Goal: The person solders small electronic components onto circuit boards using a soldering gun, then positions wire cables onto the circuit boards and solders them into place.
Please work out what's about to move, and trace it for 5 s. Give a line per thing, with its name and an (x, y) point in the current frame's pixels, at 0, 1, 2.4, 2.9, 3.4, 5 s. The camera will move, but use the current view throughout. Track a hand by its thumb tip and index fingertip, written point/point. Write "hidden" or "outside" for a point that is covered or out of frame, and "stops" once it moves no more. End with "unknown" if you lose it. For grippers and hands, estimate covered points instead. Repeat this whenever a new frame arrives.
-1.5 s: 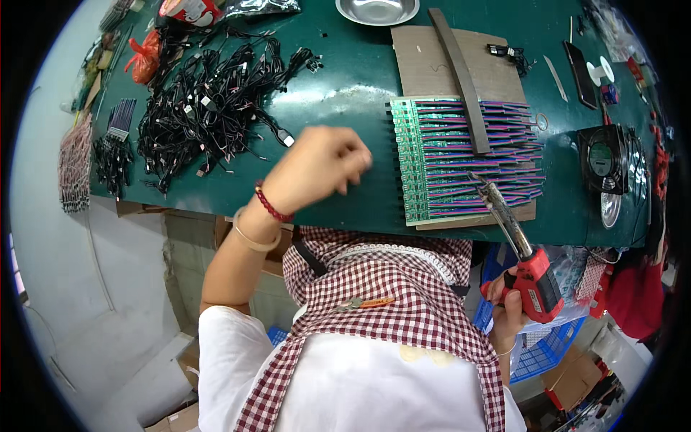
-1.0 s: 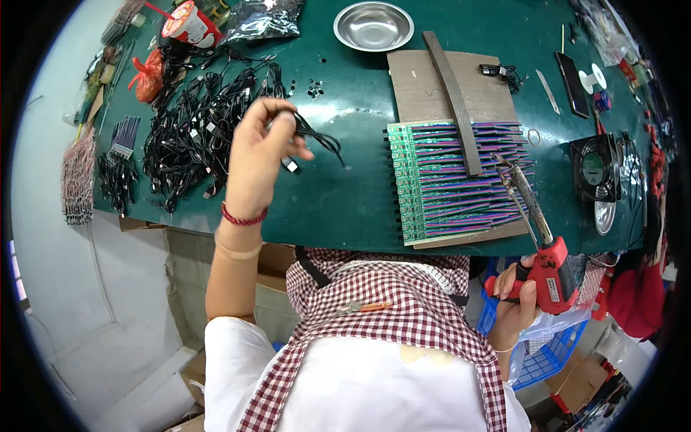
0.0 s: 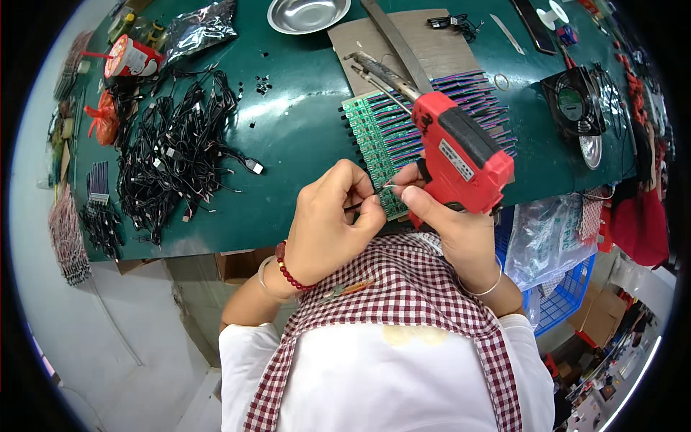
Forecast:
red soldering gun: (453, 146) (449, 132) (474, 169) (477, 178) (476, 183) (513, 190)
black USB cable: (356, 204) (366, 192) (339, 112) (343, 115) (346, 117) (297, 126)
left hand: (370, 200)/(359, 194) (379, 186)/(374, 183) (347, 113)/(340, 112) (352, 116)/(346, 112) (352, 118)/(346, 115) (283, 107)/(267, 95)
right hand: (413, 193)/(417, 165) (407, 187)/(408, 170) (453, 200)/(460, 188) (454, 209)/(462, 197) (453, 213)/(463, 202) (487, 213)/(490, 194)

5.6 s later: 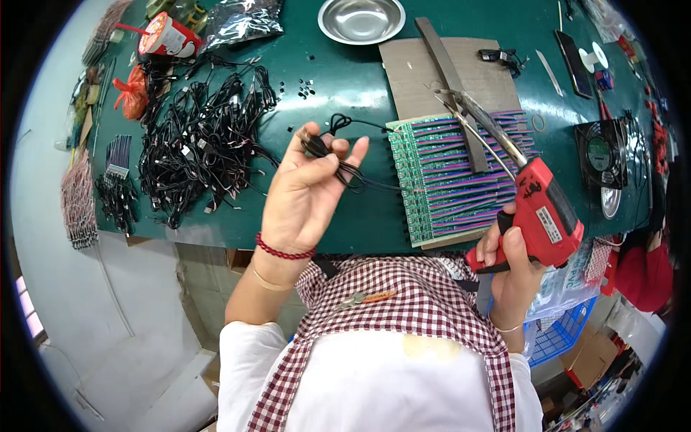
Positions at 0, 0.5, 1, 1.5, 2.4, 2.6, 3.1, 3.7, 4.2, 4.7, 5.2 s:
red soldering gun: (542, 205) (546, 211) (482, 183) (486, 184) (534, 211) (509, 214) (501, 222) (505, 229) (500, 229) (507, 234) (528, 226)
black USB cable: (333, 162) (337, 183) (398, 228) (399, 228) (381, 150) (383, 144) (385, 143) (386, 141) (387, 140) (367, 151) (346, 162)
left hand: (334, 157)/(319, 124) (359, 199)/(361, 180) (420, 229)/(401, 229) (423, 232)/(414, 228) (387, 145)/(382, 139) (388, 139)/(383, 133) (389, 140)/(386, 135) (392, 141)/(387, 135) (389, 139)/(387, 135) (392, 138)/(390, 134) (354, 147)/(347, 133)
right hand: (513, 228)/(510, 204) (512, 229)/(517, 207) (442, 222)/(445, 203) (444, 223)/(448, 207) (503, 232)/(506, 212) (483, 240)/(488, 224) (474, 242)/(486, 230) (474, 254)/(483, 237) (470, 248)/(481, 237) (473, 256)/(482, 240) (501, 242)/(507, 227)

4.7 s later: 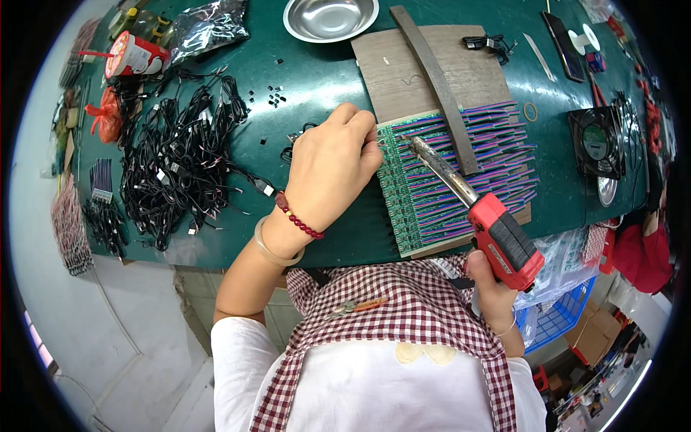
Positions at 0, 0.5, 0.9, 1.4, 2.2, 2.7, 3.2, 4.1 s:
red soldering gun: (499, 233) (520, 223) (531, 219) (489, 183) (485, 182) (489, 182) (493, 180) (483, 228)
black USB cable: (341, 163) (319, 179) stops
black USB cable: (248, 177) (248, 177) (235, 162) (383, 250) (390, 247) (390, 248) (393, 242) (368, 154)
left hand: (368, 143)/(366, 139) (328, 157)/(318, 144) (247, 161)/(236, 161) (368, 253)/(381, 223) (409, 235)/(398, 232) (414, 235)/(403, 234) (414, 221)/(407, 222) (369, 151)/(363, 146)
right hand: (464, 259)/(473, 241) (492, 242)/(499, 224) (499, 239)/(504, 215) (435, 231)/(444, 200) (435, 229)/(439, 213) (434, 235)/(448, 196) (437, 227)/(440, 213) (458, 251)/(468, 236)

